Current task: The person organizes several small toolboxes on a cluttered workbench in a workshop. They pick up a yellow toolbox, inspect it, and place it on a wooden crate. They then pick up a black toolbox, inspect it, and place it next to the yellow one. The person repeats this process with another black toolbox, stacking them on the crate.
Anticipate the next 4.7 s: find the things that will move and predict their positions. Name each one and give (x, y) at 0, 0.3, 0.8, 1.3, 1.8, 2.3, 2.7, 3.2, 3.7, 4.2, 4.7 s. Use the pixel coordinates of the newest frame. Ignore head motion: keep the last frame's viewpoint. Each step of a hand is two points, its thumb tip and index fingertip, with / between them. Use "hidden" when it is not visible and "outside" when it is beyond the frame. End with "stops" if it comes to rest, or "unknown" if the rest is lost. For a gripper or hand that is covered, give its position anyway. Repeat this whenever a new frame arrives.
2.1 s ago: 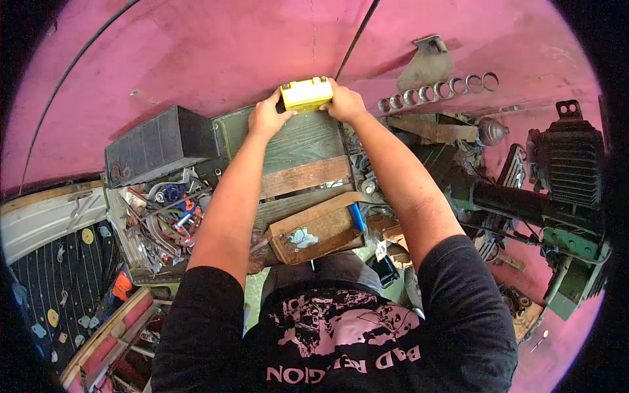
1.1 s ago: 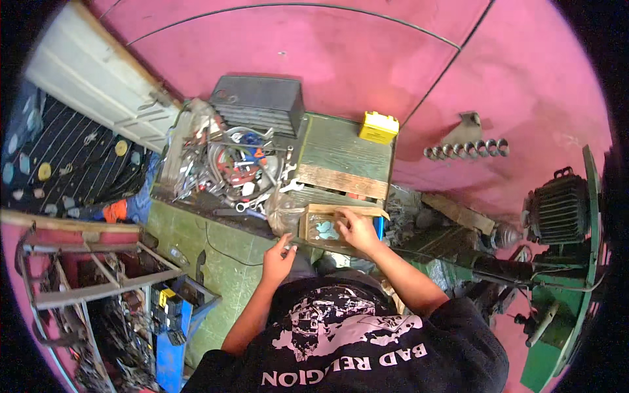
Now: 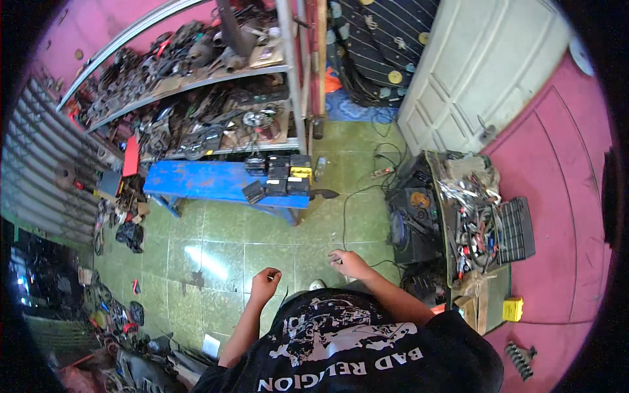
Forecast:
black battery with white lettering: (255, 192) (255, 192) (255, 192) (255, 192) (253, 198) (251, 204) (246, 213) (251, 206) (283, 221) (359, 277) (407, 295)
left hand: (280, 274)/(279, 273) (274, 274)/(272, 272) (266, 245)/(263, 245) (256, 231)/(250, 221) (257, 214)/(248, 194) (251, 218)/(248, 205) (241, 226)/(244, 214) (251, 198)/(252, 204) (282, 215)/(283, 215) (344, 271)/(361, 258) (388, 285)/(410, 280)
right hand: (333, 264)/(330, 255) (320, 255)/(317, 248) (318, 223)/(316, 219) (289, 218)/(287, 209) (260, 202)/(256, 190) (259, 204)/(260, 202) (254, 227)/(261, 217) (258, 203)/(269, 210) (291, 226)/(302, 227) (347, 290)/(371, 284) (386, 305)/(410, 305)

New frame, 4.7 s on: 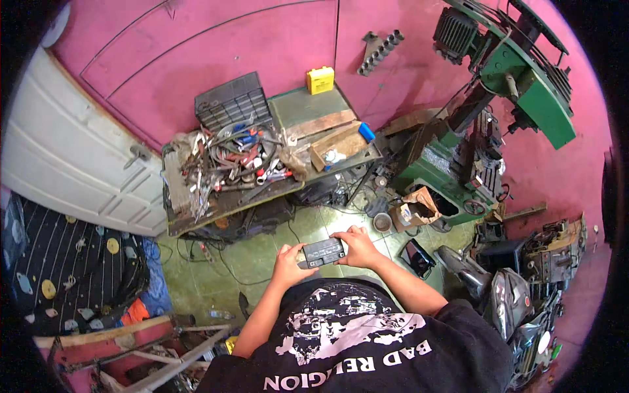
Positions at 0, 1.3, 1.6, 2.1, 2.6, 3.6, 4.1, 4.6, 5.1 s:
black battery with white lettering: (322, 253) (297, 107) (292, 102) (295, 94) (300, 91) (307, 86) stops
left hand: (316, 270)/(306, 246) (295, 118)/(287, 109) (293, 114)/(283, 102) (292, 105)/(282, 94) (300, 101)/(291, 90) (307, 95)/(298, 78) (289, 248)/(280, 243) (362, 356)/(365, 355) (352, 364)/(353, 364)
right hand: (338, 264)/(332, 237) (309, 112)/(306, 98) (306, 97)/(303, 93) (309, 94)/(304, 85) (331, 84)/(322, 78) (333, 84)/(327, 73) (326, 208)/(322, 206) (310, 287)/(308, 284) (289, 321)/(285, 319)

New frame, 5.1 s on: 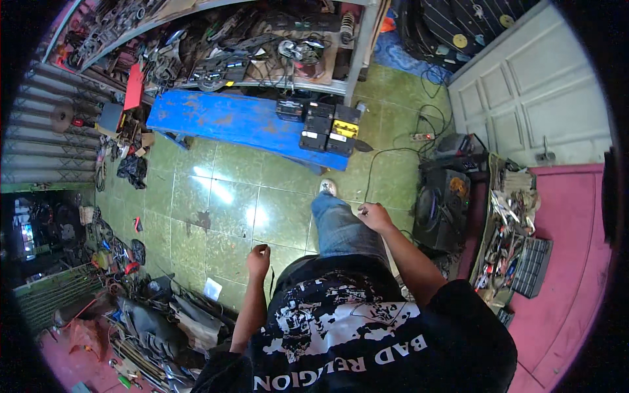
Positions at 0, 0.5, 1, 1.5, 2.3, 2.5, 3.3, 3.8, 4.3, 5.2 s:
black battery with white sticker: (340, 144) (340, 144) (340, 144) (340, 144) (340, 150) (338, 154) (375, 256) (424, 308) (491, 320) (508, 297)
left hand: (267, 247)/(264, 247) (268, 168)/(264, 160) (277, 127)/(284, 108) (295, 160)/(295, 130) (328, 161)/(337, 141) (323, 162)/(334, 149) (357, 246)/(383, 252) (414, 296)/(434, 303) (483, 310)/(498, 316) (509, 287)/(512, 287)
right hand: (358, 216)/(359, 210) (318, 151)/(319, 144) (298, 122)/(301, 110) (314, 169)/(321, 148) (344, 153)/(347, 146) (342, 162)/(344, 156) (351, 262)/(380, 261) (404, 310)/(428, 310) (473, 324)/(491, 326) (500, 304)/(509, 301)

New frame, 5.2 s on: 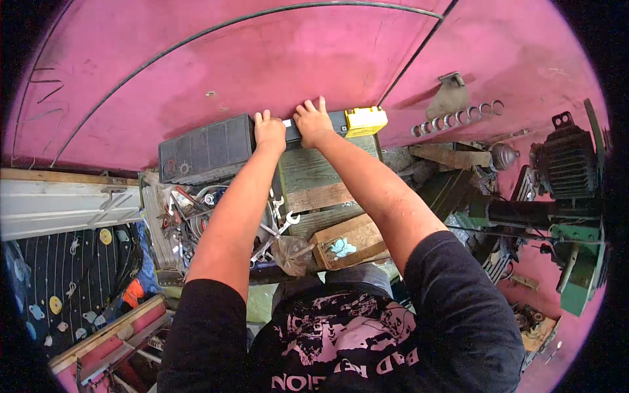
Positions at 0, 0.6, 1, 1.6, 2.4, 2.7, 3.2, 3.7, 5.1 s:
left hand: (275, 139)/(275, 128) (292, 144)/(283, 118) (309, 146)/(303, 116) (250, 307)/(245, 301) (308, 366)/(305, 365) (315, 374)/(314, 372) (297, 392)/(297, 391) (258, 370)/(242, 374) (223, 352)/(210, 348)
right hand: (307, 142)/(299, 118) (330, 126)/(320, 110) (327, 134)/(320, 109) (348, 292)/(348, 282) (376, 290)/(373, 285) (353, 288)/(351, 281) (275, 348)/(270, 343) (249, 360)/(234, 363) (223, 344)/(209, 342)

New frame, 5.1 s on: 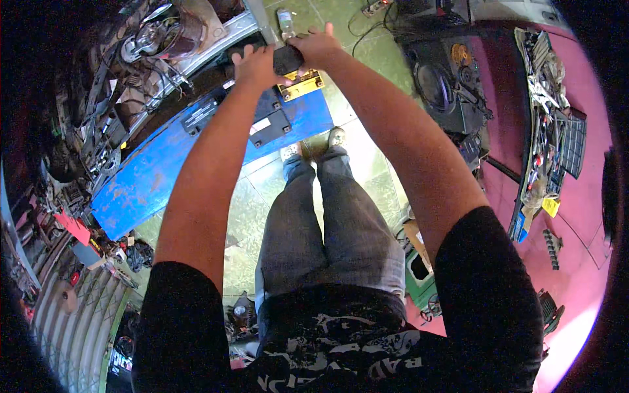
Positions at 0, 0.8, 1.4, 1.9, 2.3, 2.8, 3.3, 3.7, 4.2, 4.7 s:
black battery with plain top: (287, 59) (410, 71) (450, 255) (522, 242) (543, 207) (542, 194) (547, 189) (549, 187) (548, 186) (550, 191)
left hand: (286, 81)/(273, 49) (364, 91)/(393, 57) (427, 249)/(452, 241) (509, 231)/(526, 232) (534, 200)/(544, 197) (534, 188)/(545, 184) (540, 181)/(550, 179) (541, 178)/(553, 178) (542, 176)/(553, 176) (490, 208)/(498, 193)
right hand: (303, 75)/(289, 45) (398, 98)/(415, 66) (424, 257)/(449, 247) (503, 240)/(522, 241) (532, 209)/(542, 206) (531, 198)/(540, 195) (538, 193)/(547, 191) (541, 193)/(548, 190) (542, 191)/(547, 188) (527, 215)/(535, 208)

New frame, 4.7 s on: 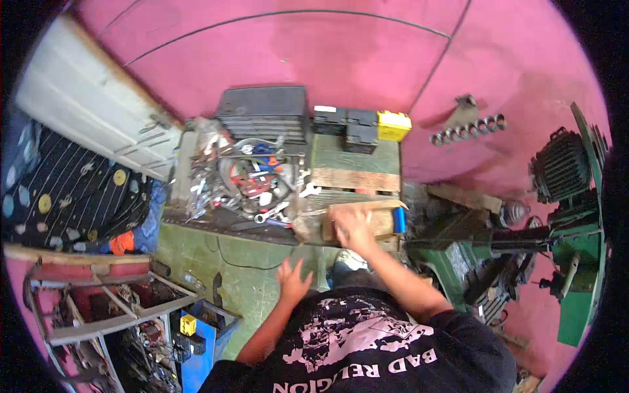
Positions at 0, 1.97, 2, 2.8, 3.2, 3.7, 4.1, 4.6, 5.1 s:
black battery with yellow side label: hidden (184, 331) (184, 331) (180, 329) (176, 331) (247, 351) (291, 342) (312, 279) (330, 173)
left hand: (311, 274)/(302, 258) (191, 341)/(184, 334) (191, 341)/(184, 334) (188, 337)/(177, 331) (186, 341)/(171, 333) (242, 360)/(236, 347) (279, 349)/(280, 336) (296, 291)/(302, 274) (316, 184)/(321, 159)
right hand: (340, 227)/(333, 213) (187, 335)/(179, 327) (188, 335)/(179, 327) (177, 323)/(175, 322) (185, 330)/(175, 327) (261, 358)/(250, 345) (302, 350)/(300, 339) (329, 293)/(326, 280) (346, 184)/(345, 164)

